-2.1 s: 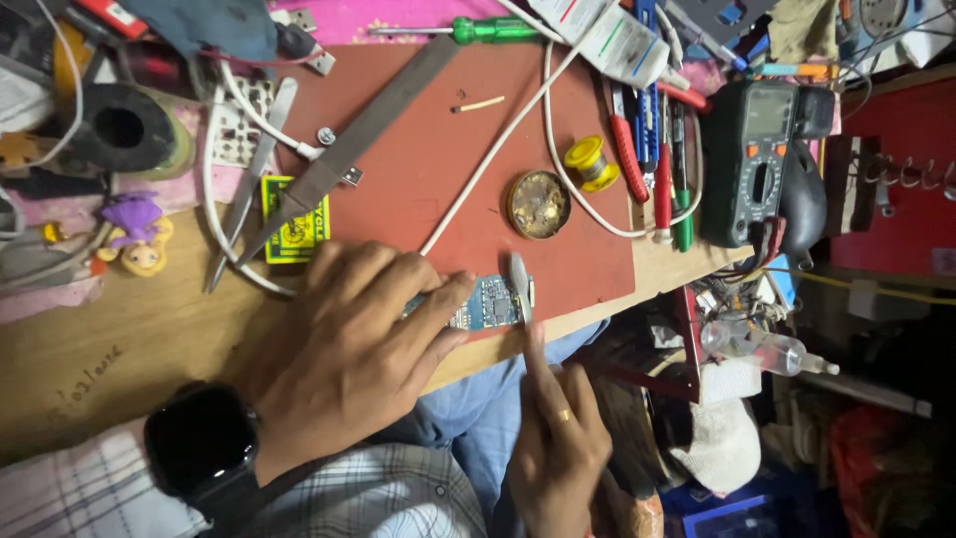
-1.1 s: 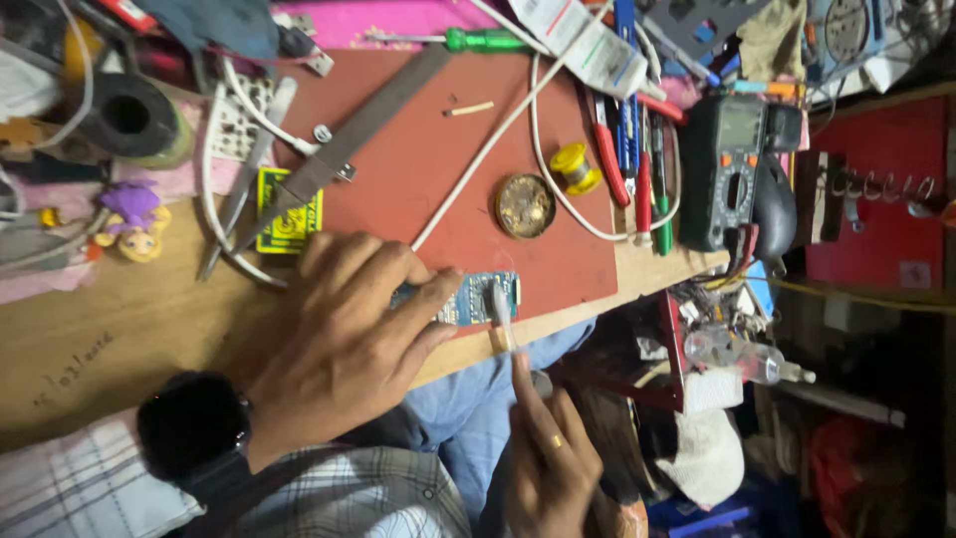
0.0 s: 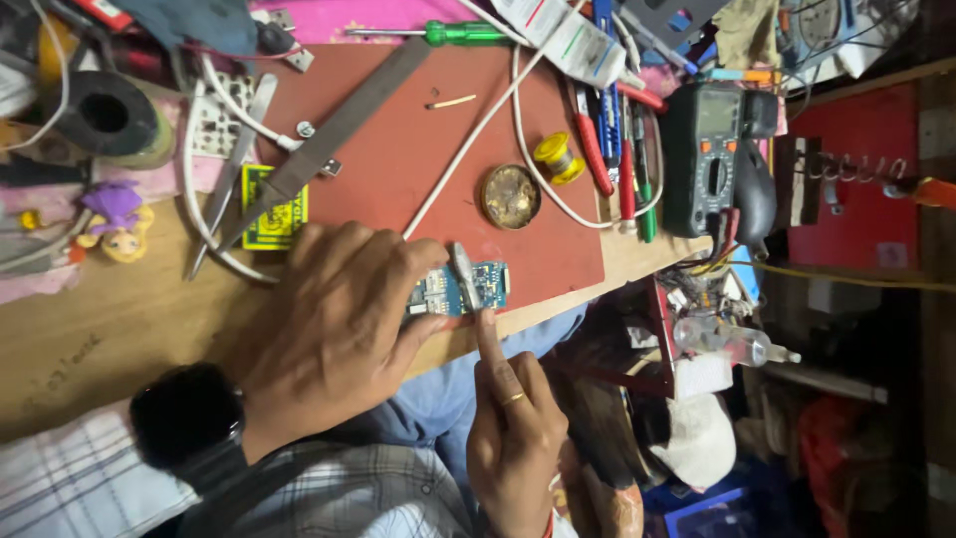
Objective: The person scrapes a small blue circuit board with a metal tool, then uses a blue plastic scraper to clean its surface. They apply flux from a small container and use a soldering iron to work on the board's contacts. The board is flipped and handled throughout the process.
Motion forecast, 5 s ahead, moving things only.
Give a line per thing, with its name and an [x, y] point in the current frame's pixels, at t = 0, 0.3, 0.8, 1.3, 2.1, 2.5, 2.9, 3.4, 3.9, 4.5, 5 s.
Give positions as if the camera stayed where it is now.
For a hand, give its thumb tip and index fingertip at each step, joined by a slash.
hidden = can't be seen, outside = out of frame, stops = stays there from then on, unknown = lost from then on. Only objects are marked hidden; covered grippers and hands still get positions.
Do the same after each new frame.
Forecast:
small blue circuit board: [448, 290] [448, 289] [447, 290] [446, 288] [443, 298] [443, 298] [443, 298] [443, 298] [443, 298] [447, 295] [480, 285]
toothbrush with gray head and red handle: [484, 321] [489, 320] [494, 360] [490, 318] [567, 330] [526, 332] [455, 331] [510, 331] [526, 351] stops
left hand: [444, 322]/[442, 255] [446, 320]/[442, 251] [442, 320]/[441, 252] [441, 322]/[441, 249] outside outside outside outside/[515, 519] outside [453, 336]/[473, 253] [472, 312]/[487, 245]
right hand: [494, 390]/[500, 333] [500, 385]/[499, 331] [499, 395]/[496, 351] [498, 383]/[498, 329] [545, 372]/[579, 328] [515, 374]/[539, 335] [465, 376]/[472, 330] [499, 373]/[521, 334] [516, 388]/[540, 350] [516, 386]/[543, 348] [516, 377]/[543, 343]

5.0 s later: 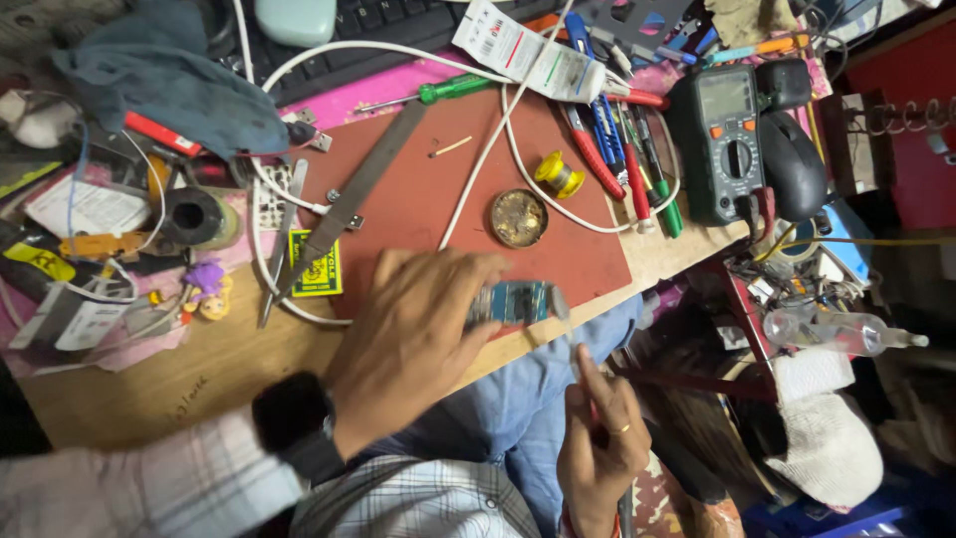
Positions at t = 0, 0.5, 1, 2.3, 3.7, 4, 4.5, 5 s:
small blue circuit board: [499, 303] [514, 275] [516, 274] [519, 276] [528, 276] stops
toothbrush with gray head and red handle: [578, 359] [563, 338] [590, 322] [600, 349] [598, 331] [600, 318] [619, 365] [613, 355]
left hand: [500, 329]/[500, 266] [518, 307]/[517, 237] [520, 300]/[524, 214] [519, 304]/[530, 231] [515, 292]/[536, 239] stops
right hand: [569, 389]/[587, 352] [560, 362]/[570, 329] [579, 355]/[593, 318] [589, 381]/[607, 347] [588, 361]/[606, 322] [589, 352]/[607, 316] [612, 396]/[632, 359] [606, 385]/[627, 348]

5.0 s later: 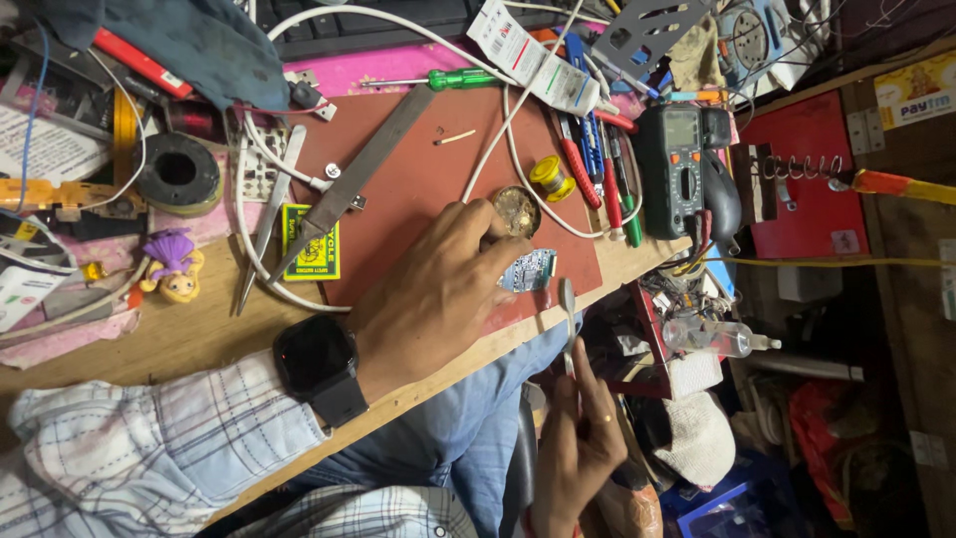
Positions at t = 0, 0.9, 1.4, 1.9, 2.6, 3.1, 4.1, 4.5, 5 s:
small blue circuit board: [517, 272] [514, 272] [513, 271] [512, 262] [518, 273] [506, 274] [487, 297] [489, 274] [502, 281]
toothbrush with gray head and red handle: [569, 354] [561, 338] [548, 338] [538, 337] [585, 341] [593, 387] [585, 373] [506, 391] [573, 379]
left hand: [495, 292]/[523, 241] [497, 291]/[525, 222] [497, 280]/[522, 225] [500, 289]/[521, 233] [498, 283]/[522, 219] [471, 282]/[523, 225] [457, 277]/[476, 243] [469, 285]/[447, 287] [494, 318]/[478, 267]
right hand: [561, 383]/[584, 347] [548, 376]/[566, 340] [547, 382]/[557, 336] [532, 371]/[543, 331] [570, 368]/[595, 329] [579, 407]/[606, 379] [569, 393]/[568, 368] [469, 400]/[478, 365] [571, 407]/[583, 375]

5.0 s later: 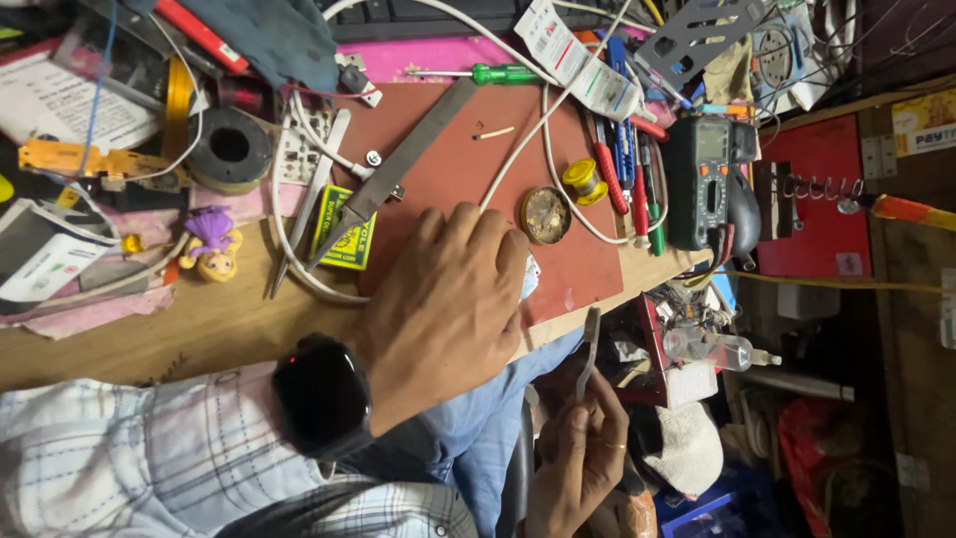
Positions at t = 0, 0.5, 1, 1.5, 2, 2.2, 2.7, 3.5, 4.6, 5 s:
small blue circuit board: [527, 281] [527, 285] [526, 285] [524, 294] [518, 295] [519, 295] [519, 293] [520, 288] [508, 285] [508, 286]
toothbrush with gray head and red handle: [583, 383] [530, 335] [533, 326] [544, 322] [558, 325] [552, 329] [550, 326] [536, 353] [511, 326] [508, 325]
left hand: [516, 317]/[504, 266] [496, 309]/[506, 256] [492, 304]/[528, 200] [503, 310]/[529, 198] [491, 304]/[531, 216] [500, 308]/[535, 207] [507, 309]/[537, 202] [499, 310]/[538, 211] [492, 270]/[527, 194] [465, 266]/[491, 215]
right hand: [580, 410]/[592, 379] [527, 373]/[537, 337] [530, 373]/[540, 329] [542, 381]/[552, 324] [570, 382]/[566, 322] [555, 376]/[559, 325] [543, 377]/[558, 334] [539, 384]/[552, 344] [515, 376]/[518, 332] [510, 376]/[516, 330]

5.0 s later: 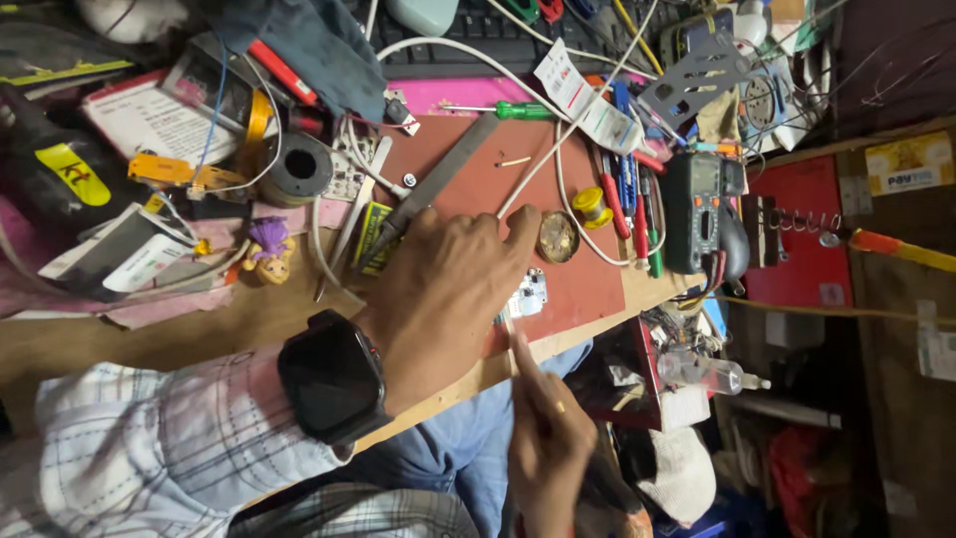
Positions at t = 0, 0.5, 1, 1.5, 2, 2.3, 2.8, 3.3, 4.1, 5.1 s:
toothbrush with gray head and red handle: [517, 339] [518, 333] [535, 380] [513, 359] [504, 354] [576, 326] [550, 369] [540, 354] [559, 349] [614, 363]
left hand: [482, 280]/[508, 234] [485, 273]/[502, 234] [485, 274]/[507, 243] [479, 296]/[496, 249] [470, 307]/[495, 227] [472, 304]/[503, 254] [492, 311]/[499, 287] [486, 298]/[505, 255] [498, 313]/[525, 258] [499, 298]/[543, 284]
right hand: [517, 389]/[524, 344] [522, 386]/[529, 342] [533, 421]/[541, 378] [517, 397]/[520, 353] [518, 389]/[514, 381] [563, 378]/[570, 335] [551, 409]/[558, 361] [542, 396]/[549, 354] [552, 389]/[564, 354] [615, 375]/[623, 356]

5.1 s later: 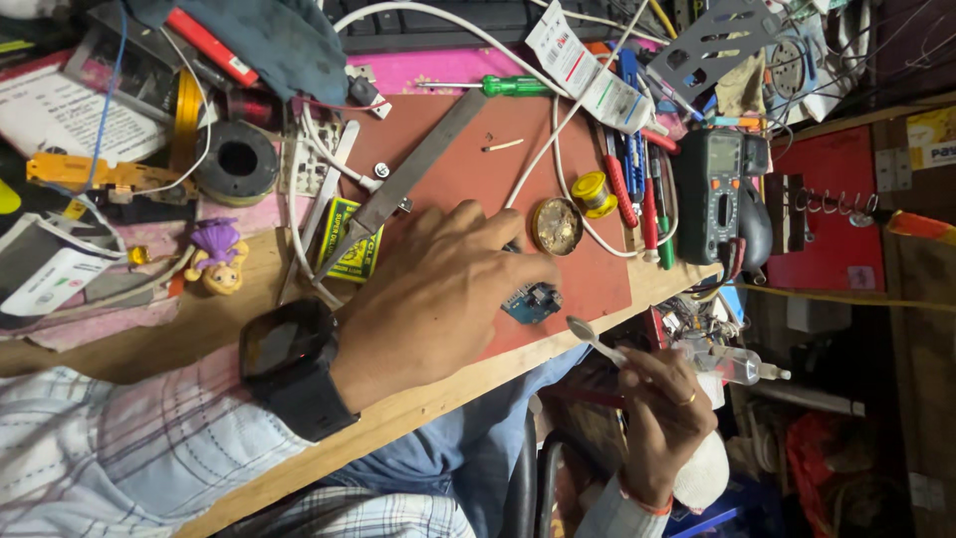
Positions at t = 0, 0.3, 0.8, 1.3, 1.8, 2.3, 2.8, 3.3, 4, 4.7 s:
small blue circuit board: [524, 297] [526, 301] [528, 302] [526, 298] [526, 298] [529, 297] [550, 317] [546, 316] [551, 318] [516, 291]
toothbrush with gray head and red handle: [620, 359] [604, 326] [608, 322] [671, 360] [620, 328] [641, 324] [667, 408] [711, 457] [816, 507] [765, 407]
left hand: [490, 297]/[539, 281] [494, 294]/[542, 281] [510, 285]/[555, 269] [482, 294]/[548, 276] [490, 288]/[545, 276] [489, 288]/[550, 264] [536, 320]/[554, 295] [514, 316]/[538, 310] [512, 320]/[541, 303] [491, 306]/[519, 270]
right hand: [621, 371]/[631, 352] [620, 339]/[629, 320] [624, 331]/[637, 309] [681, 358]/[687, 344] [634, 339]/[638, 316] [643, 331]/[649, 319] [650, 423]/[649, 408] [704, 462]/[695, 446] [814, 496]/[803, 476] [782, 381]/[801, 367]

